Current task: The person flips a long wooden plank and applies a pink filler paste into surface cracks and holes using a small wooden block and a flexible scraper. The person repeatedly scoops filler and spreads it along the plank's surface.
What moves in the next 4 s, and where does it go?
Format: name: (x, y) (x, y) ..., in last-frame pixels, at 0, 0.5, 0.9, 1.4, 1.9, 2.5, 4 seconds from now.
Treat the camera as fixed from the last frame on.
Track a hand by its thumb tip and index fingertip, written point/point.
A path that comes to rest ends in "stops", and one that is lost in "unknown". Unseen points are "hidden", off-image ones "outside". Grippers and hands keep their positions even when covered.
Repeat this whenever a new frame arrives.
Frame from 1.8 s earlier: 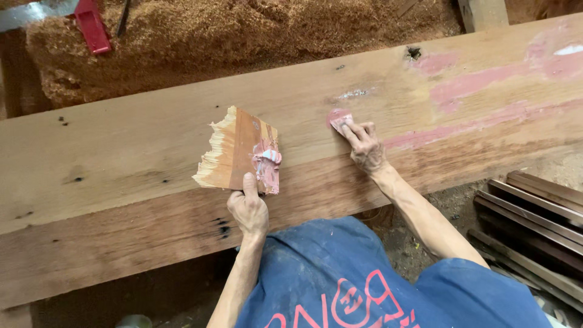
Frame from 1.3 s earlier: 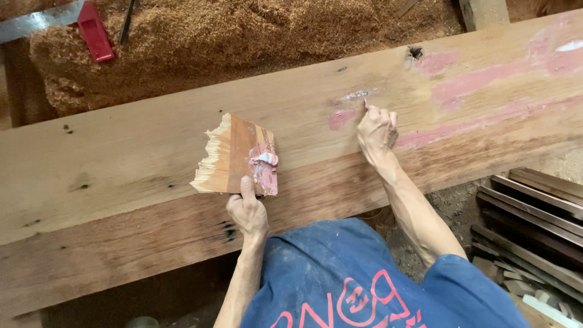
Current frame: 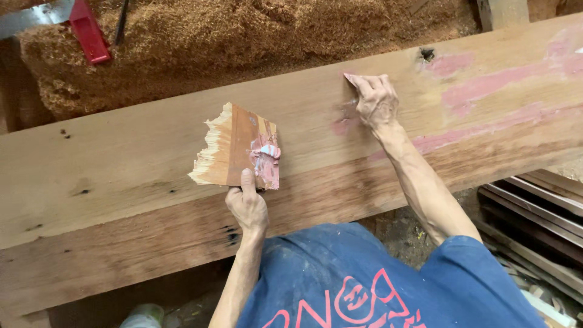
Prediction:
jagged wooden board with pink filler: (238, 149) (236, 144) (220, 158) (173, 177) (164, 192) (157, 211) (104, 190)
small flexible scraper: (352, 81) (345, 116) (359, 103) (291, 147) (256, 180) (227, 214) (250, 168)
left hand: (246, 171)/(259, 176) (242, 167)/(257, 176) (226, 178)/(242, 186) (183, 201)/(199, 194) (172, 215)/(193, 213) (167, 235)/(191, 243) (111, 214)/(139, 229)
right hand: (361, 90)/(348, 80) (355, 130)/(347, 118) (360, 111)/(358, 106) (299, 158)/(290, 146) (265, 192)/(255, 177) (237, 220)/(229, 211) (262, 180)/(244, 166)

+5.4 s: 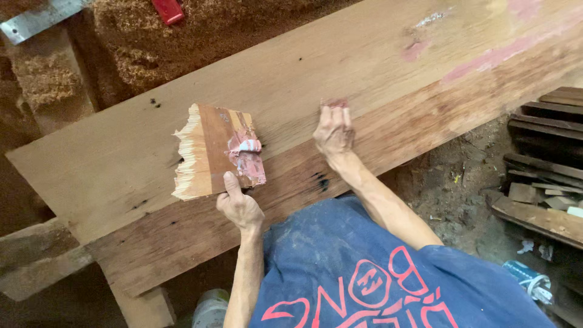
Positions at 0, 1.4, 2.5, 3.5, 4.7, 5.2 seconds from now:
jagged wooden board with pink filler: (218, 151) (231, 164) (200, 215) (152, 201) (165, 222) (143, 231)
small flexible scraper: (333, 108) (350, 140) (296, 172) (305, 156) (257, 167) (251, 199)
left hand: (225, 173)/(247, 182) (241, 187)/(260, 196) (209, 235)/(229, 233) (161, 223)/(184, 222) (174, 241)/(197, 240) (152, 250)/(178, 248)
right hand: (323, 114)/(324, 111) (363, 144)/(352, 133) (300, 175)/(291, 165) (304, 158)/(303, 153) (268, 178)/(254, 169) (257, 202)/(245, 192)

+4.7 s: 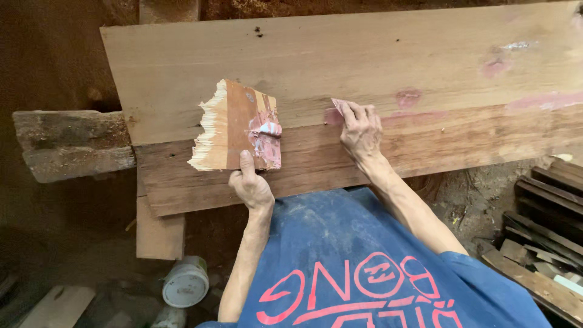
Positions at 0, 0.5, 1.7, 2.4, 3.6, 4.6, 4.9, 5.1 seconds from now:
jagged wooden board with pink filler: (238, 128) (216, 129) (203, 172) (90, 221) (185, 148) (132, 179) (129, 184) (130, 186)
small flexible scraper: (340, 107) (321, 138) hidden hidden hidden (272, 142) (236, 158) (232, 156)
left hand: (243, 151)/(260, 159) (221, 151)/(243, 160) (212, 202)/(219, 186) (106, 246)/(111, 228) (176, 181)/(190, 172) (147, 201)/(162, 189) (137, 206)/(150, 192) (133, 207)/(150, 194)
right hand: (346, 121)/(337, 107) (324, 143)/(318, 128) (245, 174)/(244, 170) (204, 155)/(216, 126) (217, 173)/(206, 167) (281, 143)/(281, 136) (254, 169)/(247, 155) (238, 151)/(239, 154)

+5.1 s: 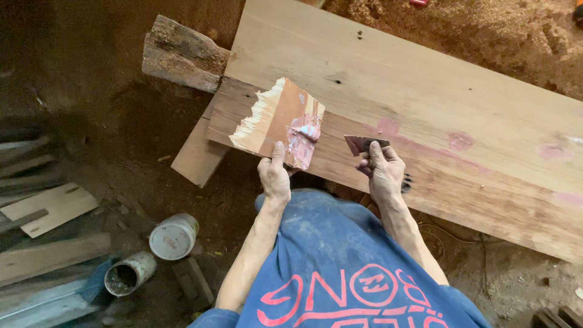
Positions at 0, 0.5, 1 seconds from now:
jagged wooden board with pink filler: (281, 125) (284, 117) (301, 126)
small flexible scraper: (365, 145) (343, 143) (323, 149)
left hand: (277, 143)/(288, 140) (286, 138)/(295, 149) (297, 139)/(308, 140)
right hand: (376, 143)/(370, 146) (353, 148)/(350, 141) (330, 159)/(329, 150)

